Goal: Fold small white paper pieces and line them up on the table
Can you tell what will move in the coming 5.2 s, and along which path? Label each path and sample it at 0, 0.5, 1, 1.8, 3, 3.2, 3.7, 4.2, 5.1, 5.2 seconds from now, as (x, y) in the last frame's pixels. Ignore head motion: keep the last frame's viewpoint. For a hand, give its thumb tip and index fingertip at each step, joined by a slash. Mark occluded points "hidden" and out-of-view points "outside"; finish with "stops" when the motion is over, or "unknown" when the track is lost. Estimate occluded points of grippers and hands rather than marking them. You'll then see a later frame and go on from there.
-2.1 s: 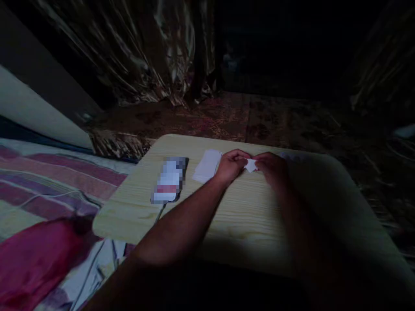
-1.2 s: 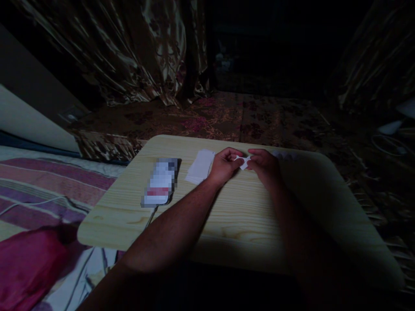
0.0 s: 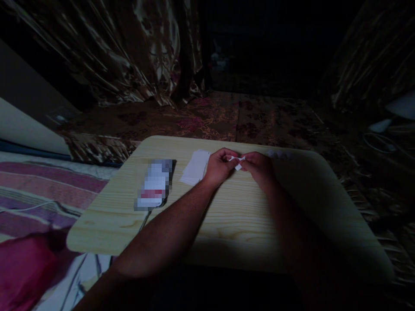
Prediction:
left hand: (240, 161)/(236, 157) (241, 161)/(236, 158) (241, 161)/(237, 156) (240, 161)/(236, 155) (243, 162)/(236, 153) (242, 161)/(235, 160) (243, 162)/(238, 163) (244, 163)/(238, 165) (246, 168)/(238, 167) (246, 168)/(238, 167)

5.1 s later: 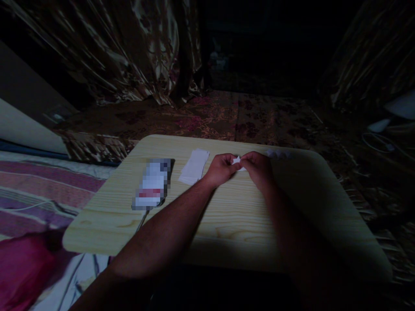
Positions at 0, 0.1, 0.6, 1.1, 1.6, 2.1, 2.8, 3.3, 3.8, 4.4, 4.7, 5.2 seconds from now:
left hand: (245, 167)/(236, 167) (245, 167)/(237, 167) (245, 167)/(237, 167) (245, 167)/(237, 166) (245, 168)/(238, 168) (245, 167)/(237, 167) (242, 162)/(237, 162) (241, 162)/(237, 156) stops

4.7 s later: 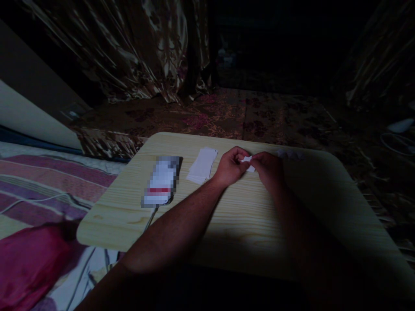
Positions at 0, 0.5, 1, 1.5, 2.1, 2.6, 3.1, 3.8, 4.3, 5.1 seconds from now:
small white folded paper piece: (248, 162) (247, 161) (247, 161) (245, 160) (245, 159) (245, 159) (245, 159) (247, 153) (249, 159) (249, 161)

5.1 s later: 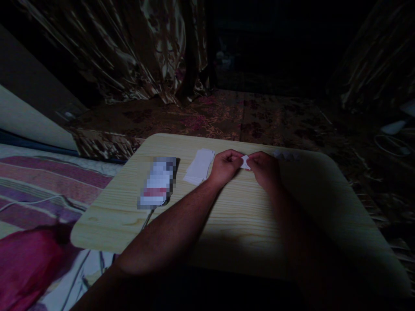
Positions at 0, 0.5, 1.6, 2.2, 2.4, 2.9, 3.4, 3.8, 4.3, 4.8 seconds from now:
left hand: (244, 160)/(243, 158) (242, 160)/(242, 158) (245, 160)/(241, 154) (245, 160)/(240, 156) (245, 160)/(240, 157) (246, 160)/(240, 156) (248, 162)/(241, 154) (246, 161)/(238, 151) stops

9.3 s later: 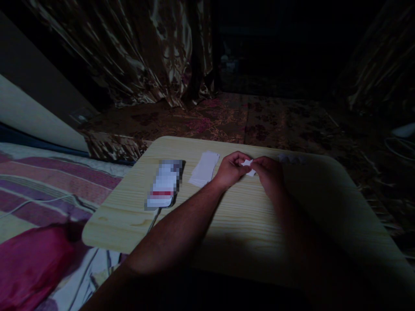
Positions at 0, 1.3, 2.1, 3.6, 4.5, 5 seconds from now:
left hand: (255, 169)/(250, 161) (251, 166)/(246, 156) (247, 161)/(243, 155) (250, 163)/(248, 154) (251, 166)/(252, 159) (250, 166)/(251, 161)
right hand: (252, 163)/(251, 165) (253, 163)/(253, 164) (252, 162)/(252, 164) (258, 157)/(259, 153) (254, 165)/(254, 161) (255, 165)/(253, 162)

